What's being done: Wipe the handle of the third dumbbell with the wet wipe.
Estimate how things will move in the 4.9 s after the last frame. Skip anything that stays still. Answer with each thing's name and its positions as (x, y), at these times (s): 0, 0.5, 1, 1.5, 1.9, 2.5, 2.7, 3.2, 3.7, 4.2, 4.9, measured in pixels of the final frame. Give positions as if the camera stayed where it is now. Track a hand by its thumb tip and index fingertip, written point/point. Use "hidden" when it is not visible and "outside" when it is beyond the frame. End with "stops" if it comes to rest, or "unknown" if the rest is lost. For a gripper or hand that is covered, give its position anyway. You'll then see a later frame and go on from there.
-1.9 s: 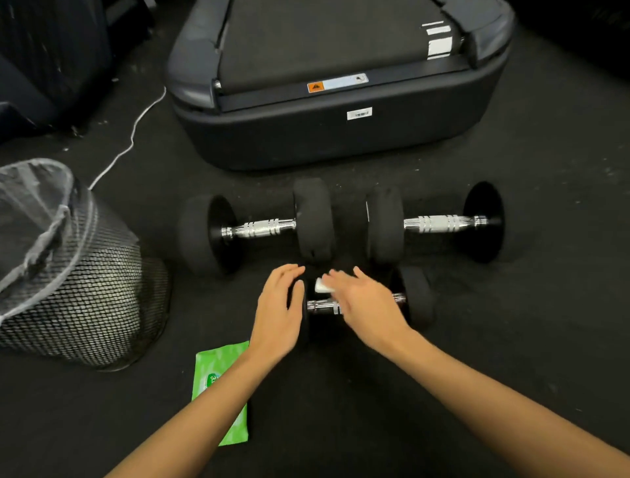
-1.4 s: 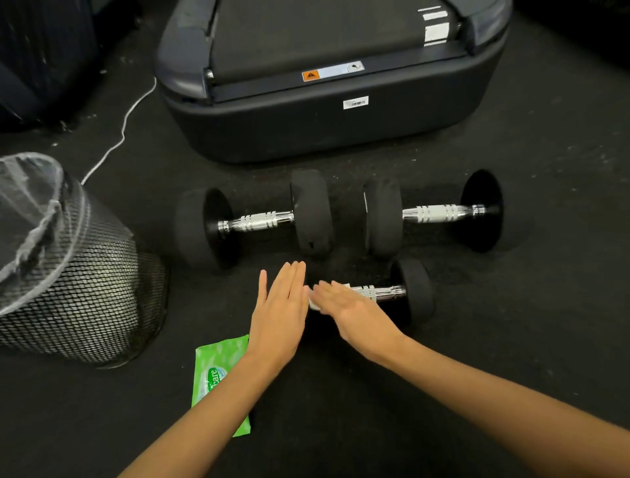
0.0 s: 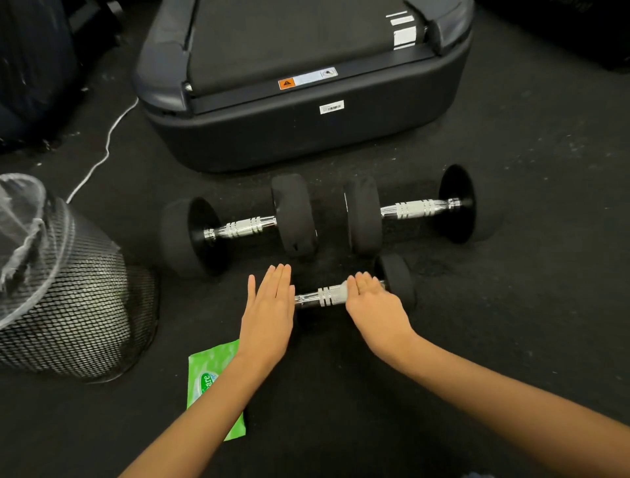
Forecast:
white wet wipe: (346, 290) (351, 290) (328, 302) (305, 314) (308, 313) (317, 311) (316, 305) (312, 301) (302, 304) (419, 174) (385, 213)
left hand: (287, 292)/(282, 275) (288, 292)/(281, 277) (287, 294)/(281, 278) (280, 303)/(283, 273) (282, 305)/(281, 275) (285, 301)/(282, 278) (285, 295)/(282, 276) (286, 296)/(281, 276) (284, 295)/(279, 274) (346, 240)/(342, 211) (377, 211)/(366, 173)
right hand: (368, 308)/(363, 271) (373, 338)/(374, 305) (332, 295)/(327, 286) (322, 322)/(297, 290) (316, 319)/(304, 293) (305, 304)/(303, 290) (306, 294)/(308, 286) (298, 297)/(309, 301) (314, 309)/(297, 290) (419, 177)/(410, 176) (380, 201)/(385, 210)

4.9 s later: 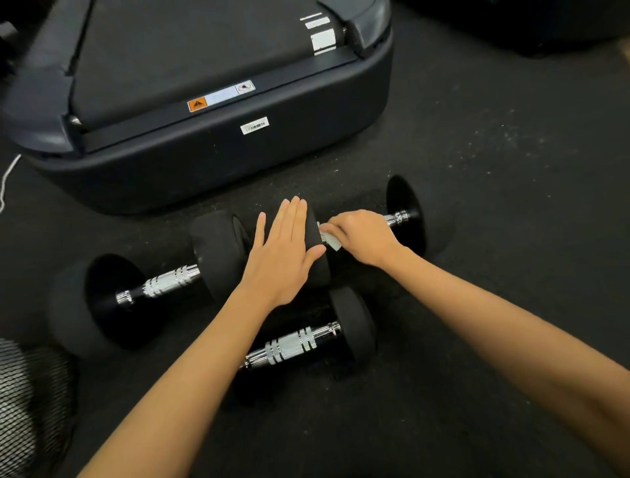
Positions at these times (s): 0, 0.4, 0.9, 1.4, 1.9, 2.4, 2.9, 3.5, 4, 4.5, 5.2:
white wet wipe: (331, 238) (329, 233) (331, 243) (365, 230) (364, 226) (324, 237) (339, 234) (85, 273) (199, 262) (198, 264) (180, 273)
left hand: (318, 243)/(299, 200) (319, 243)/(299, 200) (320, 244)/(300, 201) (320, 245)/(300, 200) (320, 244)/(299, 201) (321, 245)/(299, 201) (322, 242)/(300, 197) (87, 283)/(101, 295) (195, 283)/(188, 255) (189, 300)/(195, 258) (176, 320)/(182, 270)
right hand: (323, 226)/(332, 234) (337, 226)/(340, 233) (339, 243)/(326, 228) (373, 233)/(370, 211) (372, 236)/(360, 219) (327, 235)/(332, 243) (347, 227)/(338, 223) (178, 244)/(178, 220) (190, 251)/(185, 220) stops

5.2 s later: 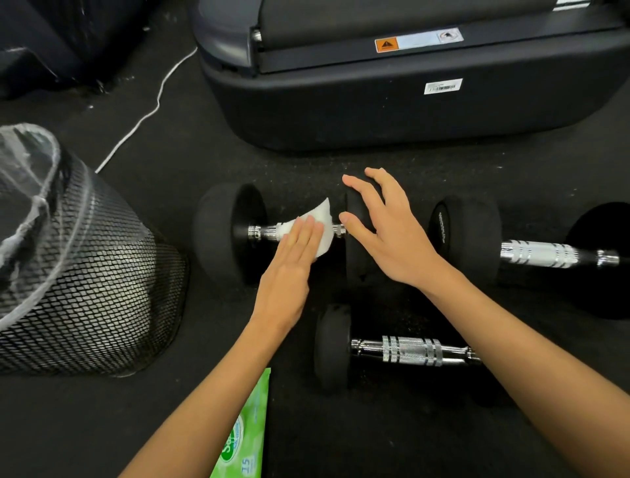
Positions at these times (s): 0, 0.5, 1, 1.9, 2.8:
white wet wipe: (311, 227) (285, 225) (292, 227) (273, 234) outside
left hand: (292, 271)/(315, 224) (280, 265)/(287, 221) (290, 243)/(293, 229) (275, 213)/(273, 199) outside
right hand: (346, 212)/(348, 174) (345, 210)/(348, 173) (346, 211)/(350, 175) (279, 235)/(285, 194) outside

